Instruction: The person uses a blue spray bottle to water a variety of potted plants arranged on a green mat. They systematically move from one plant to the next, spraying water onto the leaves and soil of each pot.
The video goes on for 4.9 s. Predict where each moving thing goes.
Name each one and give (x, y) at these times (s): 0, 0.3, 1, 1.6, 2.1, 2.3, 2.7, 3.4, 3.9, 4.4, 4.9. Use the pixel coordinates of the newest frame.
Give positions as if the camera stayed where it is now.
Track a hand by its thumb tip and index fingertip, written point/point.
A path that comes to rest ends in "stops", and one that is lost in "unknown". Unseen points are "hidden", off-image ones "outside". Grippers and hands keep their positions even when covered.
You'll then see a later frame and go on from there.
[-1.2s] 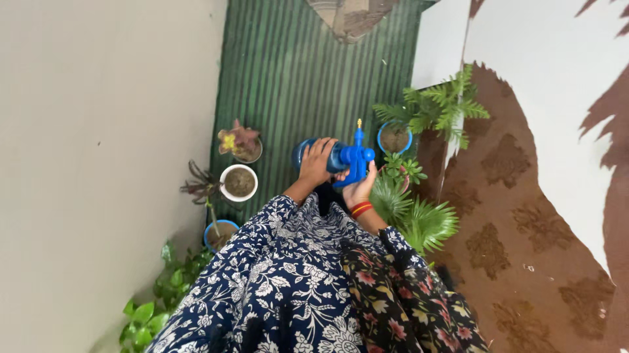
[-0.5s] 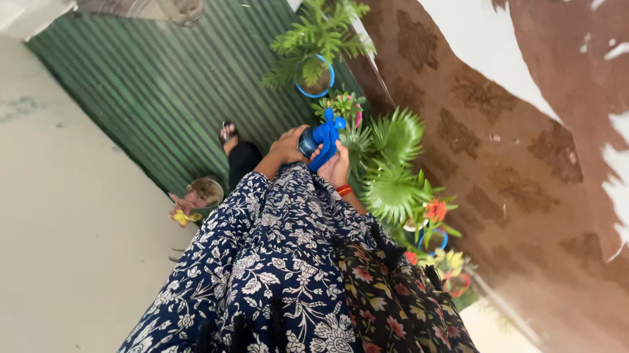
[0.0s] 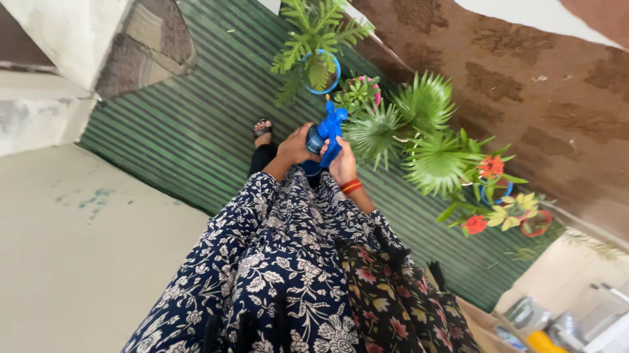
blue spray bottle: (320, 140) (311, 143) (300, 121) (313, 138) (294, 139) (302, 142) (344, 162) (385, 172) (389, 174) (387, 197) (398, 209)
left hand: (320, 163)/(312, 121) (302, 163)/(303, 124) (305, 142)/(290, 104) (306, 157)/(309, 119) (288, 162)/(285, 121) (297, 165)/(296, 125) (339, 183)/(341, 142) (380, 192)/(379, 152) (384, 191)/(380, 152) (382, 209)/(375, 177) (395, 223)/(389, 192)
right hand: (342, 137)/(330, 140) (340, 143)/(321, 143) (313, 122)/(304, 125) (330, 139)/(317, 140) (295, 143)/(288, 148) (304, 148)/(297, 151) (358, 165)/(346, 168) (399, 174)/(388, 178) (410, 173)/(395, 175) (403, 201)/(390, 201) (416, 211)/(403, 215)

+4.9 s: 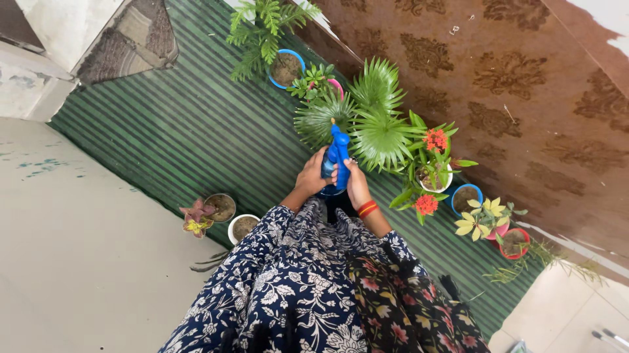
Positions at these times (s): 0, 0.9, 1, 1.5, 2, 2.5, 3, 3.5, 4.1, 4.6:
blue spray bottle: (333, 162) (366, 145) (369, 146) (395, 152) (418, 192) (423, 207) (426, 204) (434, 196) (460, 195) (444, 194)
left hand: (333, 182)/(326, 146) (368, 165)/(351, 133) (372, 165)/(353, 133) (400, 168)/(382, 133) (422, 211)/(417, 174) (425, 226)/(418, 190) (428, 222)/(419, 186) (437, 211)/(419, 173) (467, 212)/(453, 179) (451, 207)/(427, 173)
right hand: (348, 160)/(336, 166) (381, 138)/(371, 148) (383, 137)/(373, 145) (430, 137)/(409, 148) (459, 183)/(444, 188) (462, 198)/(446, 201) (463, 192)/(447, 196) (469, 180)/(451, 189) (476, 175)/(466, 186) (459, 178)/(450, 188)

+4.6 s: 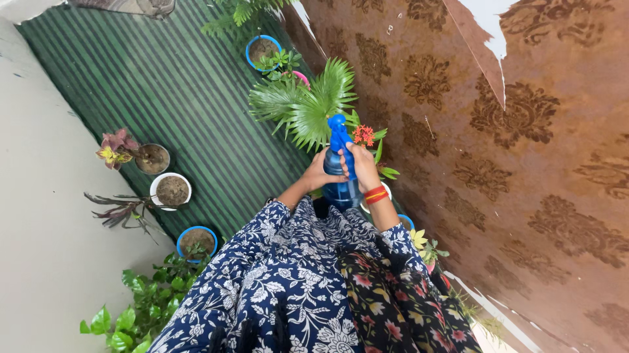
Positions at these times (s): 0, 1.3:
blue spray bottle: (339, 164) (354, 210)
left hand: (344, 182)/(335, 148) (354, 197)/(346, 179)
right hand: (349, 143)/(341, 153) (364, 200)/(356, 216)

